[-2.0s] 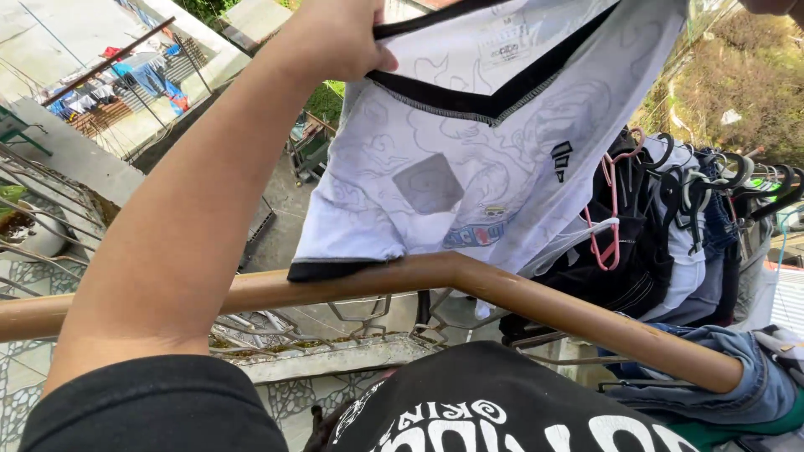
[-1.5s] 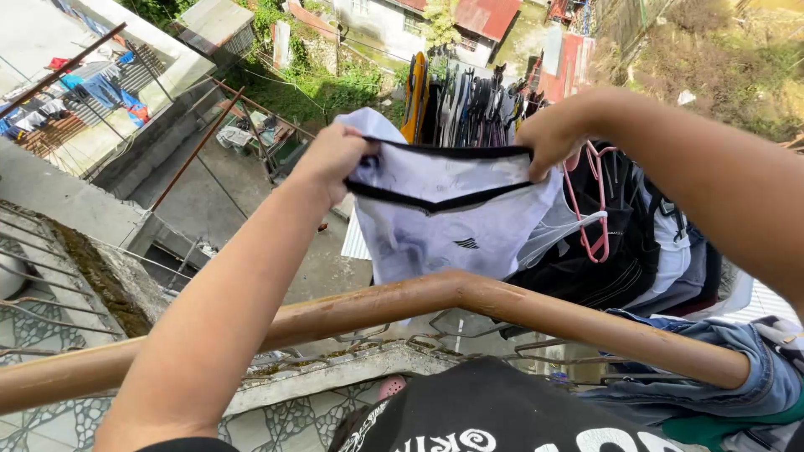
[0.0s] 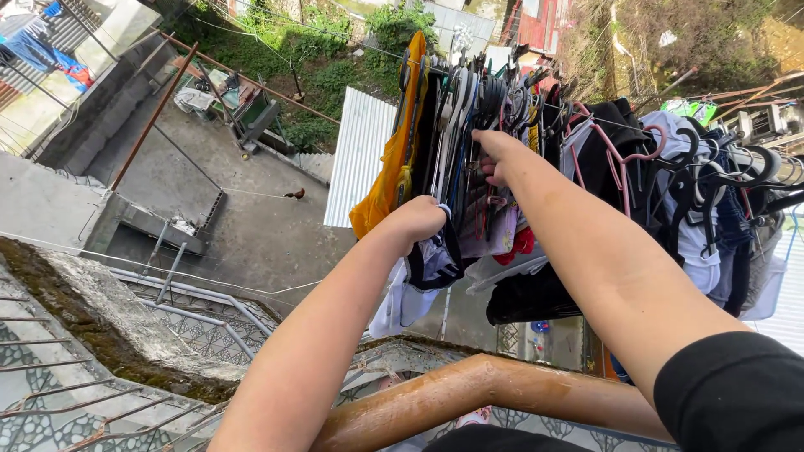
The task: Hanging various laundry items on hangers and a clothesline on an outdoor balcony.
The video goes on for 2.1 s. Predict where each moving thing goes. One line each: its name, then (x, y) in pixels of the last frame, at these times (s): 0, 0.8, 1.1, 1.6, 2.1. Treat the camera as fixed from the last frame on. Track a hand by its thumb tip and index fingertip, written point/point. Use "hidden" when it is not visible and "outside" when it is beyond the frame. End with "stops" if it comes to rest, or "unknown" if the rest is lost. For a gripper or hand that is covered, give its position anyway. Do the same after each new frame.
white V-neck jersey with black trim: (415, 279) (426, 266) (421, 270) (415, 276) (424, 249)
black plastic hanger: hidden (512, 123) (566, 166) (597, 192) (573, 156)
left hand: (437, 221)/(446, 225) (448, 206)/(454, 207) (447, 200)/(445, 201) (436, 186)/(414, 173) (498, 148)/(482, 132)
right hand: (472, 132)/(479, 150) (498, 143)/(499, 151) (575, 152)/(589, 166) (630, 186)/(629, 198) (601, 151)/(602, 151)

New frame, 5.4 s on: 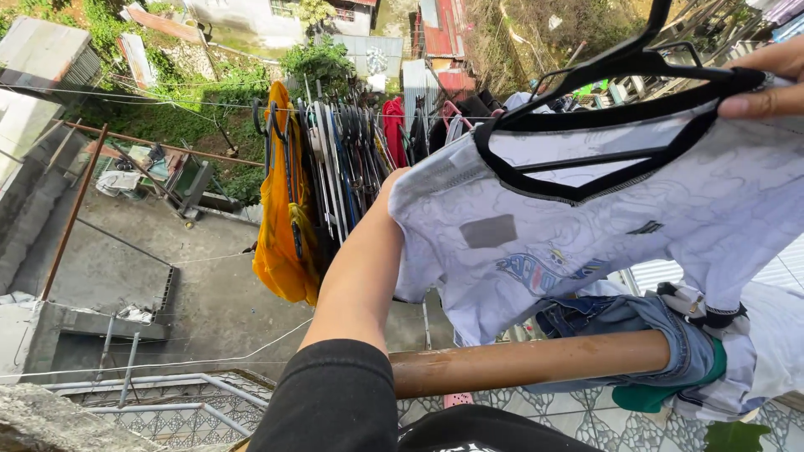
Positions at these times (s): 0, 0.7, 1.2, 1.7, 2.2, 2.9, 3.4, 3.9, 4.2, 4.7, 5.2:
white V-neck jersey with black trim: (578, 232) (546, 230) (511, 232) (443, 240) (437, 244) (468, 185) stops
black plastic hanger: (616, 88) (565, 111) (499, 140) (460, 156) (467, 149) (471, 139) hidden hidden hidden hidden hidden
black and white checkered shirt: (747, 345) (747, 345) (747, 345) (747, 345) (747, 345) (747, 345) (747, 345) outside outside outside outside
bunch of clip hangers with small garments: (371, 157) (360, 159) (344, 162) (361, 160) stops
left hand: (410, 188)/(427, 173) (391, 187)/(401, 182) (375, 195)/(381, 195) (386, 206)/(398, 184) (453, 208)/(464, 173) (499, 203)/(524, 153) (659, 254)/(682, 203) (631, 197)/(597, 200) (662, 246)/(650, 228) (774, 214)/(724, 182) (644, 111)/(612, 67)
right hand: (729, 112)/(707, 94) (635, 141)/(635, 121) (556, 165)/(562, 149) (470, 191)/(482, 196) (464, 202)/(472, 209) (514, 173)/(501, 174) (708, 226)/(729, 242) (738, 220)/(728, 212) outside outside outside/(677, 4)

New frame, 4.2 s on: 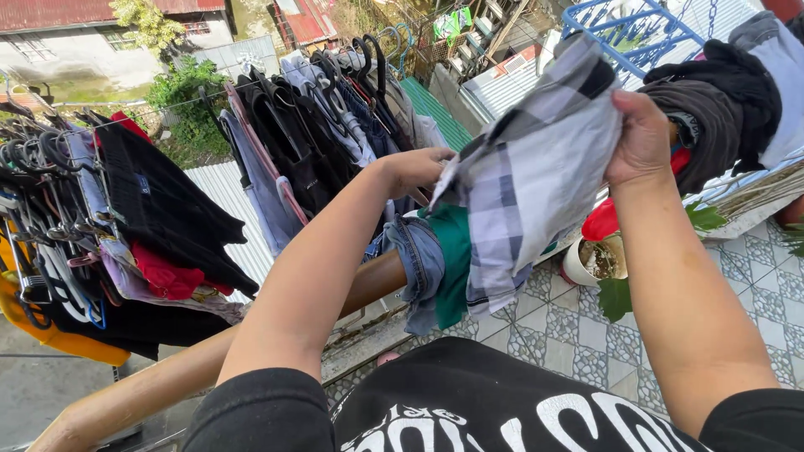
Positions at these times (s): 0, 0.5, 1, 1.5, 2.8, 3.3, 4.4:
black and white checkered shirt: (528, 176) (707, 102) (259, 137) (207, 227) (125, 267) (179, 314) (105, 379)
bunch of clip hangers with small garments: (138, 213) (138, 213) (138, 213) (138, 213) (138, 213) (138, 213) (108, 209)
left hand: (459, 178)/(458, 162) (488, 121)/(473, 101) (293, 72)/(255, 36) (187, 199)/(173, 170) (181, 127)/(154, 119) (170, 238)/(190, 230) (226, 314)/(240, 305)
right hand: (620, 90)/(588, 77) (622, 11)/(590, 19) outside (209, 105)/(177, 97) (220, 138)/(196, 91) (221, 179)/(229, 198) (180, 256)/(125, 234)

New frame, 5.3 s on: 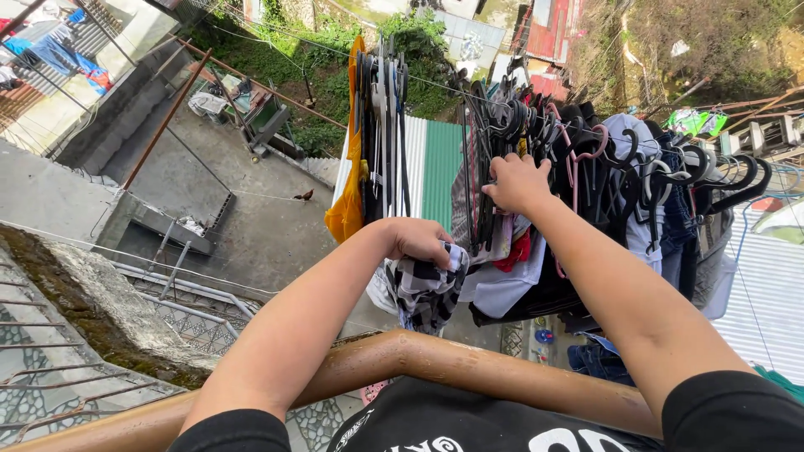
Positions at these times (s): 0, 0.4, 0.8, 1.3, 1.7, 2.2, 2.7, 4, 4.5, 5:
black and white checkered shirt: (425, 286) (420, 282) (423, 286) (422, 277) (461, 248) (511, 251) (478, 245) (489, 226) (495, 226) (573, 232)
black plastic hanger: hidden hidden (411, 137) (455, 128) (631, 30) (534, 141) (528, 219) (506, 237) (600, 231) (609, 164)
bunch of clip hangers with small garments: (492, 176) (482, 167) (518, 153) (518, 153) (518, 153) (518, 153) (518, 153) hidden hidden hidden
left hand: (447, 267)/(456, 263) (444, 267)/(451, 266) (445, 270)/(452, 266) (454, 259)/(461, 259) (492, 201)/(498, 200) (544, 194)/(562, 170) (502, 173)/(516, 169) (533, 138)/(536, 146) (567, 132)/(560, 133) (609, 155)/(616, 103)
right hand: (482, 190)/(495, 177) (474, 172)/(485, 159) (408, 192)/(417, 181) (513, 156)/(515, 151) (704, 170)/(682, 183) (597, 136)/(582, 164) (552, 194)/(559, 228) (542, 199)/(550, 226) (577, 196)/(583, 172) (666, 122)/(683, 124)

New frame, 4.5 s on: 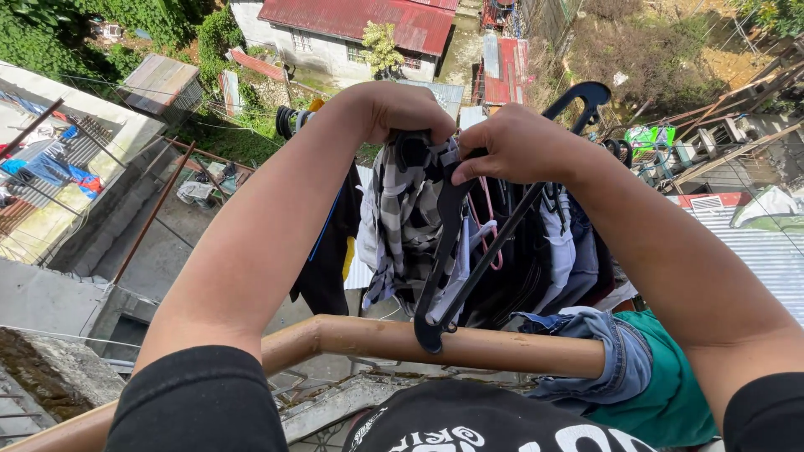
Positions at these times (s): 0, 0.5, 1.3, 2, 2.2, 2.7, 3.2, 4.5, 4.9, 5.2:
black and white checkered shirt: (404, 220) (458, 210) (476, 157) (426, 204) (417, 193) (450, 177) (461, 154) (512, 177) (517, 209) (501, 212)
black plastic hanger: (484, 207) (468, 151) (582, 95) (507, 104) (492, 86) (450, 87) (463, 89) (511, 126) (504, 139) (496, 155)
left hand: (440, 136)/(434, 137) (451, 141)/(467, 108) (420, 127)/(403, 126) (457, 106)/(438, 86) (438, 94)/(417, 80) (391, 96)/(367, 80) (390, 92)/(374, 84) (500, 109)/(493, 79) (492, 94)/(497, 92) (491, 120)/(495, 130)
right hand: (455, 181)/(461, 164) (495, 113)/(513, 112) (584, 58)/(610, 63) (486, 148)/(519, 140) (483, 169)/(515, 159) (559, 118)/(553, 119) (593, 105)/(594, 101) (557, 152)/(565, 137) (553, 160)/(562, 141) (546, 172)/(557, 153)

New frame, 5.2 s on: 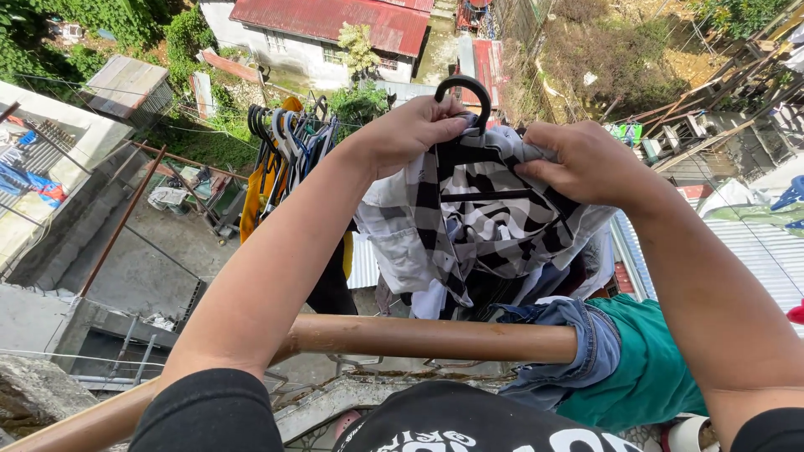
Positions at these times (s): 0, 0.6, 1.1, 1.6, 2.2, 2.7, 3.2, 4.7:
black and white checkered shirt: (477, 213) (482, 208) (388, 257) (345, 244) (334, 249) (326, 164) (338, 174) hidden
black plastic hanger: (471, 157) (479, 135) (366, 190) (358, 155) (351, 143) hidden hidden hidden
green garment: (641, 364) (641, 364) (641, 364) (641, 364) (641, 364) (641, 364) (641, 364) (583, 120)
left hand: (464, 123)/(469, 133) (344, 183)/(338, 176) (326, 221)/(332, 221) (344, 205)/(342, 196) (351, 210)/(331, 196) (342, 230)/(326, 197) (532, 216)/(533, 205) (544, 5)/outside
right hand: (520, 173)/(530, 154) (532, 155)/(544, 137) (400, 216)/(406, 211) (349, 187)/(352, 193) (346, 194)/(342, 191) (373, 234)/(374, 235) (540, 210)/(532, 212) (607, 14)/outside

